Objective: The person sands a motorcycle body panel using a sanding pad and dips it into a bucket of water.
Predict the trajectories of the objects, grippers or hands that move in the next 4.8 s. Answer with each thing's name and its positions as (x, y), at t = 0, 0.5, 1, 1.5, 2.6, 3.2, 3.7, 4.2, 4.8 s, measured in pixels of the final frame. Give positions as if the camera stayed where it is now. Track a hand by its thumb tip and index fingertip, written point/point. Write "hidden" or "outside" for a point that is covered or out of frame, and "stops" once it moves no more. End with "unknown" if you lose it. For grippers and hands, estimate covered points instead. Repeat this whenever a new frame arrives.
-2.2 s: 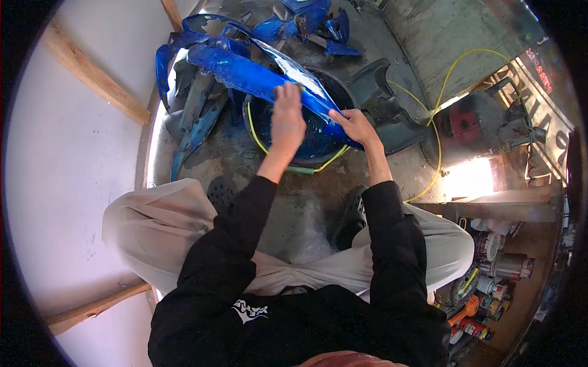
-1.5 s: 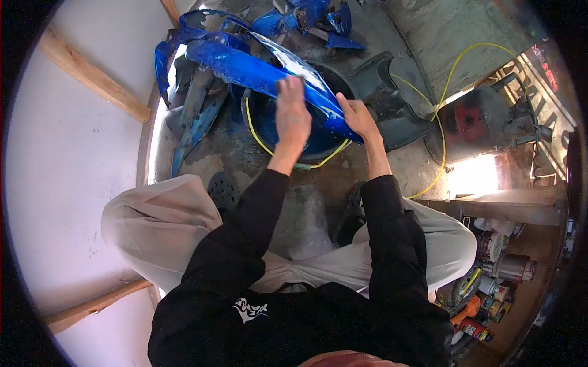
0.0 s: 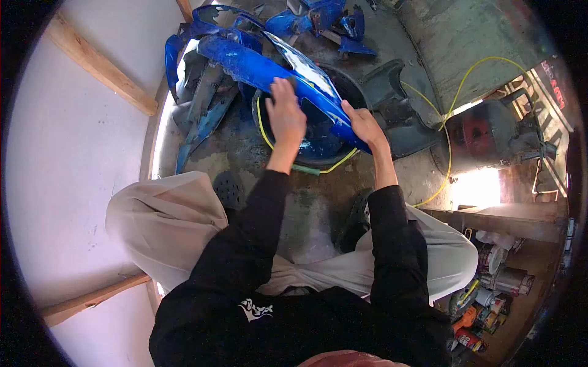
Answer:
small grey-green sanding pad: hidden (291, 68) (325, 91) (341, 115) (332, 93) (326, 86) (316, 83) (313, 84) (317, 92)
left hand: (295, 99)/(289, 80) (295, 83)/(284, 63) (327, 108)/(322, 88) (357, 133)/(361, 123) (337, 105)/(343, 102) (322, 92)/(326, 91) (312, 85)/(318, 81) (306, 87)/(313, 80) (317, 102)/(319, 90)
right hand: (343, 99)/(341, 120) (342, 98)/(340, 119) (354, 94)/(349, 119) (388, 96)/(361, 108) (391, 98)/(363, 107) (393, 101)/(364, 108) (399, 99)/(366, 104) (397, 99)/(364, 104) (390, 95)/(360, 103)

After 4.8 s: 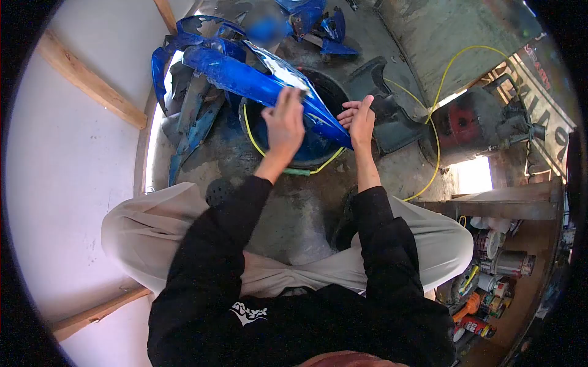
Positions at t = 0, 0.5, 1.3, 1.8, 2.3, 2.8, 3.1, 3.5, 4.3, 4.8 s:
small grey-green sanding pad: (300, 95) (325, 116) (302, 109) (306, 103) (322, 107) (328, 115) (266, 84) (256, 92) (313, 110) (324, 115)
left hand: (301, 105)/(302, 92) (315, 122)/(317, 111) (304, 120)/(302, 116) (308, 114)/(304, 100) (320, 119)/(320, 106) (328, 125)/(325, 121) (268, 91)/(266, 89) (252, 89)/(245, 83) (315, 120)/(313, 114) (324, 121)/(323, 116)
right hand: (371, 92)/(343, 103) (357, 90)/(336, 106) (350, 91)/(330, 114) (351, 91)/(331, 114) (351, 90)/(332, 113) (353, 90)/(331, 112) (355, 91)/(332, 113) (354, 91)/(332, 112) (351, 92)/(330, 113) (348, 91)/(331, 115)

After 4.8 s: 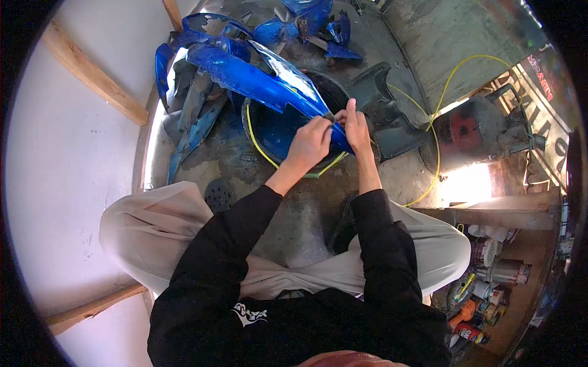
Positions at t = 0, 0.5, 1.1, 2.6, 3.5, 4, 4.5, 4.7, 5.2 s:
small grey-green sanding pad: (328, 119) (288, 101) (324, 125) (313, 124) (338, 136) (338, 135) (324, 127) (329, 130) (332, 130)
left hand: (328, 125)/(327, 120) (295, 96)/(294, 100) (326, 115)/(321, 118) (316, 111)/(314, 112) (344, 131)/(341, 131) (347, 127)/(345, 123) (324, 112)/(322, 114) (329, 116)/(327, 116) (335, 119)/(332, 119)
right hand: (352, 96)/(334, 119) (339, 103)/(337, 122) (335, 105)/(340, 123) (333, 110)/(339, 125) (349, 99)/(336, 122) stops

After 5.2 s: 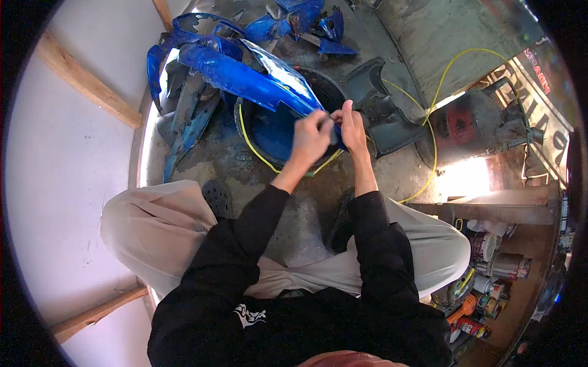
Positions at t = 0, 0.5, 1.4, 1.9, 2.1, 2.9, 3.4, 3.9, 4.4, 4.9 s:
small grey-green sanding pad: (326, 128) (336, 134) (278, 93) (307, 111) (290, 102) (333, 136) (336, 138) (325, 134) stops
left hand: (329, 117)/(326, 117) (342, 126)/(341, 123) (277, 82)/(275, 83) (307, 97)/(303, 98) (291, 88)/(288, 93) (339, 131)/(337, 128) (337, 134)/(336, 132) (331, 124)/(328, 120) (332, 127)/(329, 125) (332, 128)/(328, 127)

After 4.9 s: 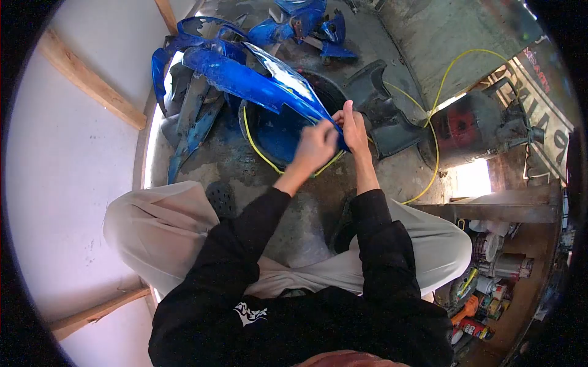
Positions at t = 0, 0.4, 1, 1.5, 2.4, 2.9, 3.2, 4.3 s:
small grey-green sanding pad: (331, 136) (304, 118) (311, 120) (285, 101) (339, 138) (314, 123) (299, 110) (321, 128)
left hand: (334, 130)/(331, 128) (306, 106)/(303, 106) (312, 109)/(310, 109) (290, 91)/(287, 92) (342, 136)/(341, 131) (321, 115)/(318, 114) (301, 100)/(298, 100) (327, 119)/(323, 120)

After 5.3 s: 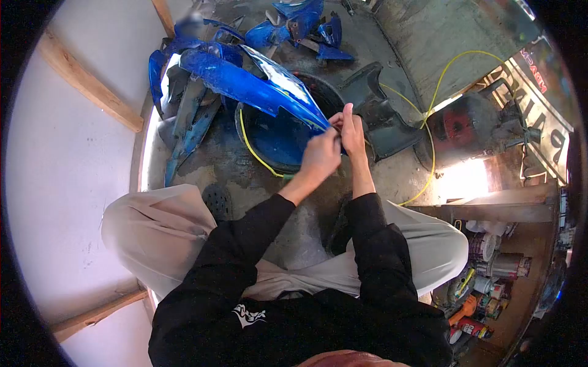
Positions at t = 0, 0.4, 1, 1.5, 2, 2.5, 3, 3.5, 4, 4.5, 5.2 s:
small grey-green sanding pad: (336, 140) (279, 106) (287, 110) (274, 106) (286, 109) (326, 134) (330, 138) (331, 139) (321, 130) (312, 124) (328, 137)
left hand: (339, 136)/(336, 132) (287, 98)/(284, 100) (291, 100)/(288, 102) (276, 94)/(274, 95) (289, 99)/(287, 100) (331, 128)/(329, 127) (333, 130)/(329, 129) (337, 133)/(335, 131) (327, 125)/(323, 123) (317, 117)/(314, 117) (330, 129)/(326, 128)

